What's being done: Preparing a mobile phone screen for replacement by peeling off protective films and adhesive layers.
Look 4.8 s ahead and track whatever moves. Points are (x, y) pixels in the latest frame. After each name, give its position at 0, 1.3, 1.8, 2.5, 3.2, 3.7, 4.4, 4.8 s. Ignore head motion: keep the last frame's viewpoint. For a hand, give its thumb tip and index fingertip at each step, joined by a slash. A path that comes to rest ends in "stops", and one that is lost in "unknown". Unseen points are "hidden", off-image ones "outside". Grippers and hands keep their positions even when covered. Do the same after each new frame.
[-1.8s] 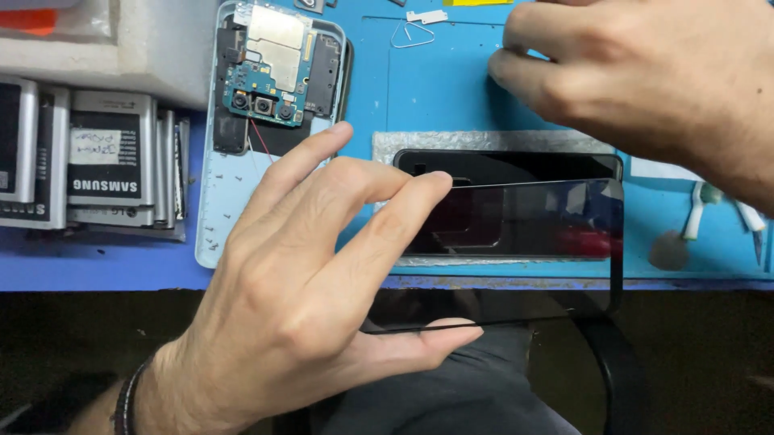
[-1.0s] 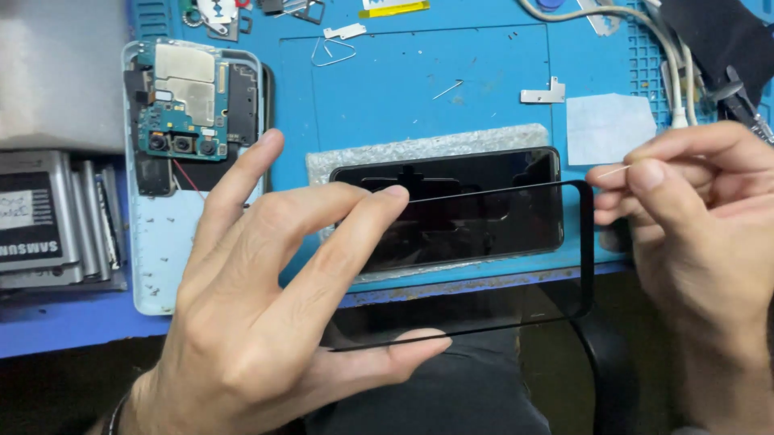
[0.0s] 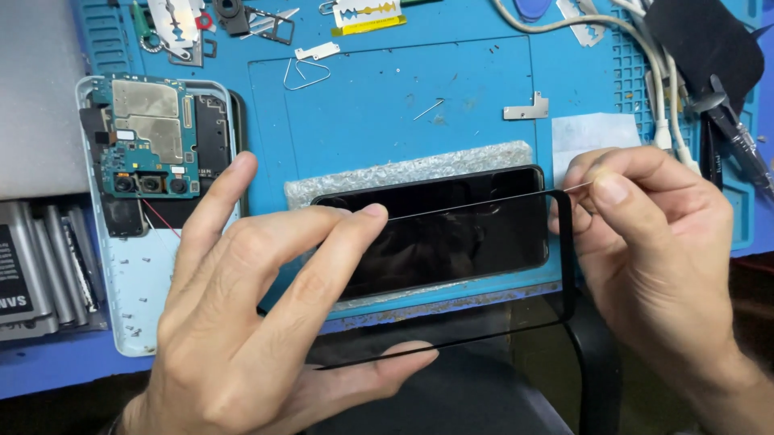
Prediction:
black-bordered screen glass: (418, 280) (437, 279) (440, 281) (439, 278) (435, 271) (436, 270) (260, 222) (251, 217)
thin metal pin: (578, 186) (582, 190) (583, 190) (580, 189) (579, 186) (591, 183) (416, 56) (393, 59)
left hand: (431, 335)/(370, 215) (446, 342)/(391, 214) (447, 343)/(391, 214) (448, 339)/(390, 212) (445, 328)/(387, 208) (445, 330)/(385, 204) (351, 291)/(224, 174) (316, 273)/(157, 152)
right hand: (595, 183)/(586, 186) (598, 186)/(592, 194) (599, 187)/(595, 195) (597, 187)/(589, 192) (595, 187)/(588, 192) (630, 189)/(578, 160) (488, 86)/(492, 90) (503, 37)/(498, 97)

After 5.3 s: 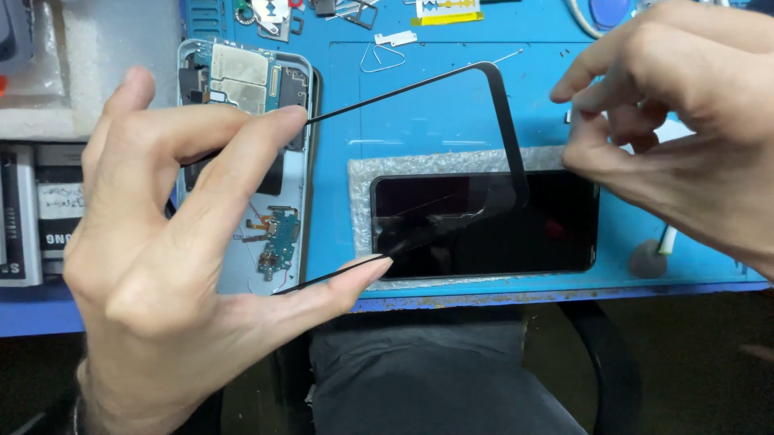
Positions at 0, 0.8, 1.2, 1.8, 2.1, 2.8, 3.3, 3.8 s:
black-bordered screen glass: (347, 190) (368, 183) (386, 191) (403, 183) (405, 186) stops
thin metal pin: (507, 57) (532, 56) (558, 62) (577, 48) (577, 55) stops
thin metal pin: hidden hidden (580, 178) (594, 198) (593, 199) (595, 202) stops
left hand: (392, 245)/(286, 114) (415, 239)/(309, 110) (425, 247)/(319, 114) (441, 247)/(334, 113) (446, 248)/(341, 111) stops
right hand: (575, 109)/(590, 107) (581, 159)/(587, 113) (612, 181)/(607, 158) (608, 195)/(606, 195) (605, 199)/(604, 195) (607, 202)/(606, 199) (610, 208)/(609, 204) (614, 208)/(610, 204)

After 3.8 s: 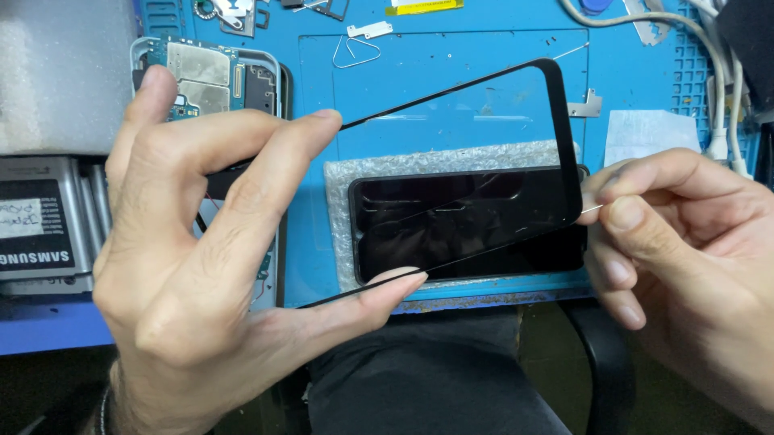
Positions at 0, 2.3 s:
black-bordered screen glass: (388, 195) (473, 219)
left hand: (432, 257)/(316, 115) (529, 283)/(454, 134)
right hand: (610, 207)/(605, 202) (563, 423)/(569, 250)

